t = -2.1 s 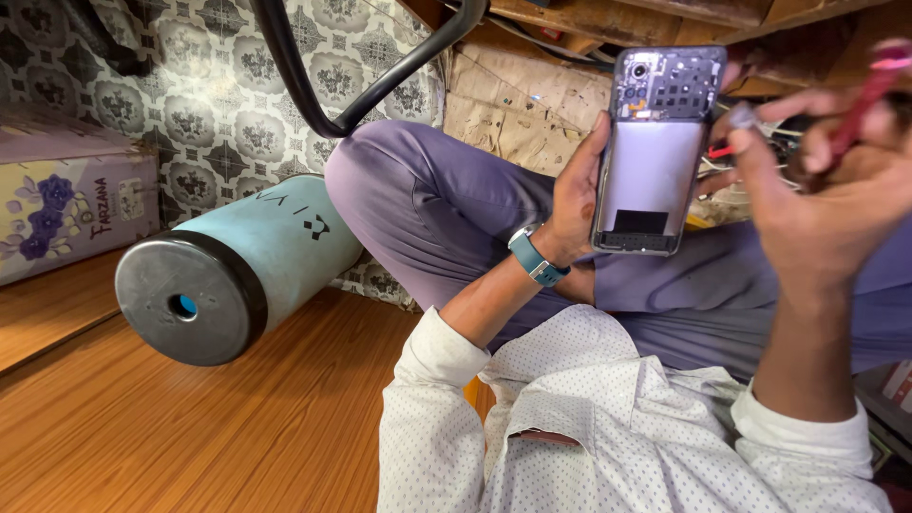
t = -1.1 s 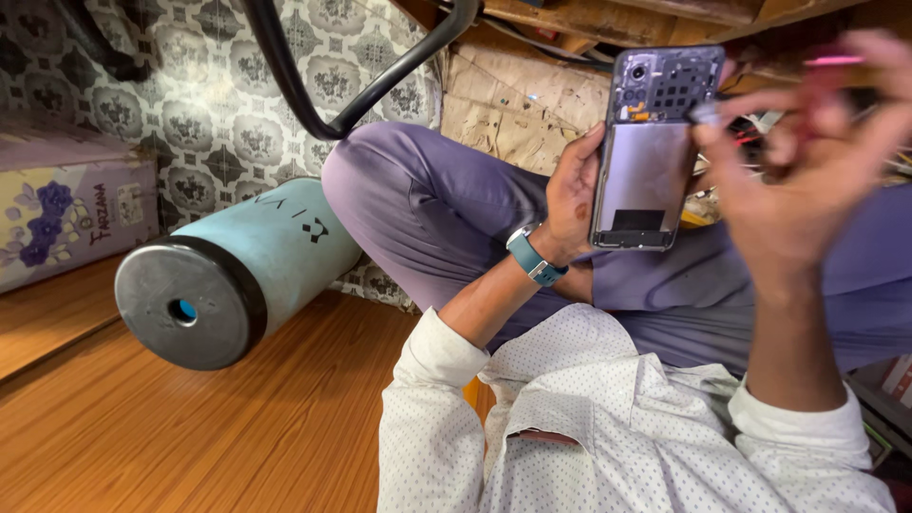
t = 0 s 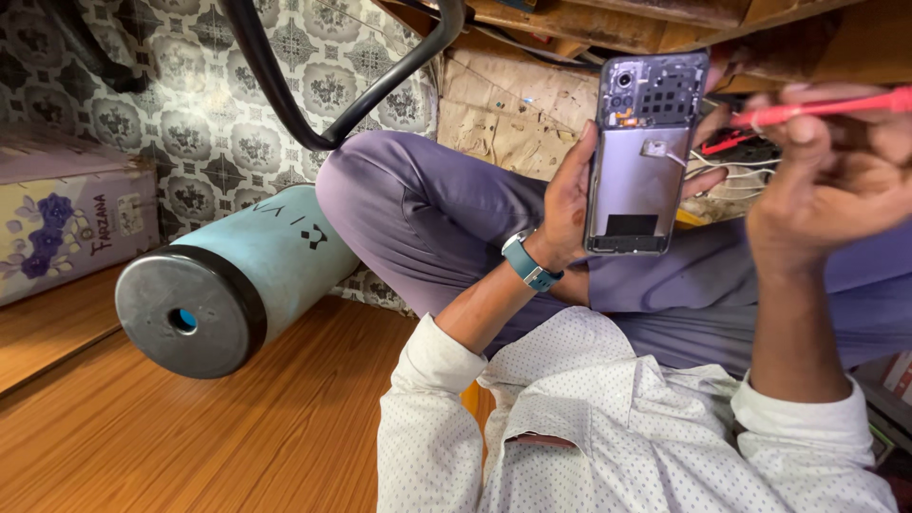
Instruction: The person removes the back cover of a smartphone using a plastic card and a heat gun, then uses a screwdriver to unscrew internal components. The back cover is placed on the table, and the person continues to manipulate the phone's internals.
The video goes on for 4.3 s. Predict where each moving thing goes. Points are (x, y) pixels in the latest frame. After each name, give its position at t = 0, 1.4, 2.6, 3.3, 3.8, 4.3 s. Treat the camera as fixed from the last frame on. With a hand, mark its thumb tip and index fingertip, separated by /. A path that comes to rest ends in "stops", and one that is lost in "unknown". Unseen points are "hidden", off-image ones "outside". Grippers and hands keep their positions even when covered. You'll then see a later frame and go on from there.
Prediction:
red screwdriver: (812, 108) (771, 140) (784, 102) (839, 99) (709, 141) (688, 157)
small square sensor with flex cable: (656, 148) (657, 148) (660, 143) (660, 144) (665, 148) (628, 159)
left hand: (592, 116)/(678, 94) (591, 130)/(652, 141) (591, 123)/(656, 129) (594, 117)/(675, 107) (600, 127)/(664, 135) (594, 130)/(650, 133)
right hand: (811, 111)/(861, 98) (743, 125)/(845, 126) (726, 117)/(876, 99) (743, 123)/(764, 116) (698, 134)/(718, 124) (677, 154)/(684, 134)

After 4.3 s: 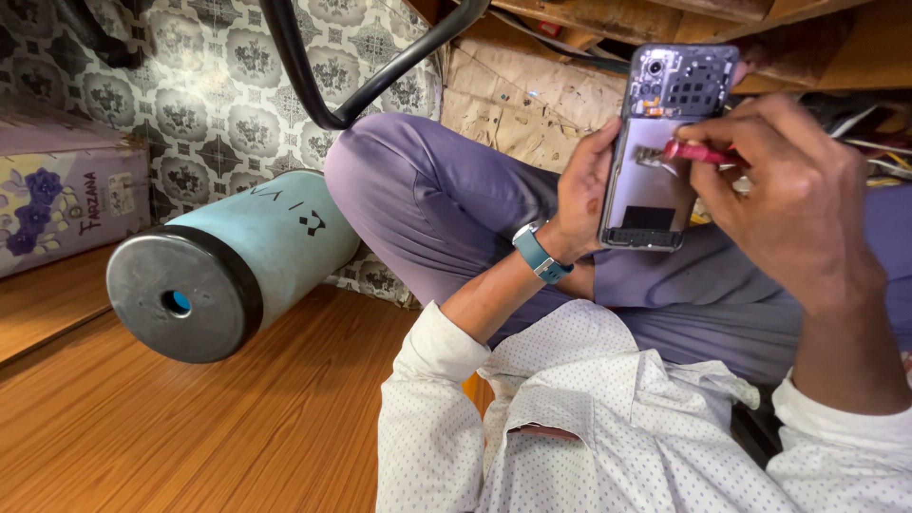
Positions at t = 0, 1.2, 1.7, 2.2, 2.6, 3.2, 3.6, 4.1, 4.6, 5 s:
smartphone with exposed internals: (664, 147) (650, 118) (650, 96) (627, 96) (633, 99) (634, 98) (645, 101) (640, 104) (634, 97) (633, 97)
red screwdriver: (710, 155) (854, 129) (818, 165) (747, 179) (714, 203) (687, 213) (702, 208) (694, 218) (706, 203) (689, 204)
small square sensor with flex cable: (648, 155) (634, 135) (638, 112) (616, 106) (622, 107) (621, 104) (629, 109) (622, 110) (616, 101) (614, 100)
left hand: (608, 128)/(664, 133) (601, 108)/(692, 73) (591, 89)/(698, 53) (561, 88)/(672, 45) (565, 89)/(675, 47) (573, 84)/(669, 62) (584, 89)/(682, 69) (578, 89)/(672, 71) (575, 84)/(671, 55) (577, 84)/(674, 56)
right hand: (698, 152)/(707, 132) (788, 124)/(794, 116) (764, 142)/(848, 120) (712, 168)/(824, 185) (679, 186)/(773, 205) (660, 200)/(679, 201) (700, 211)/(663, 183) (653, 218)/(687, 209) (668, 203)/(714, 193) (661, 196)/(725, 211)

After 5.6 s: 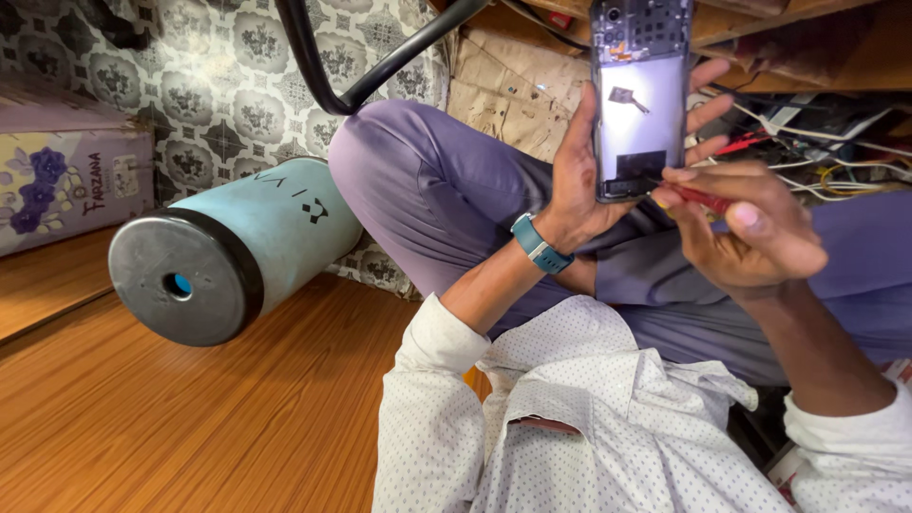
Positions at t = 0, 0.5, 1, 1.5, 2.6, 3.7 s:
right hand: (662, 196)/(733, 198) (651, 195)/(724, 204) (673, 197)/(691, 180) (671, 183)/(747, 193) (682, 188)/(743, 196) (666, 183)/(747, 196)

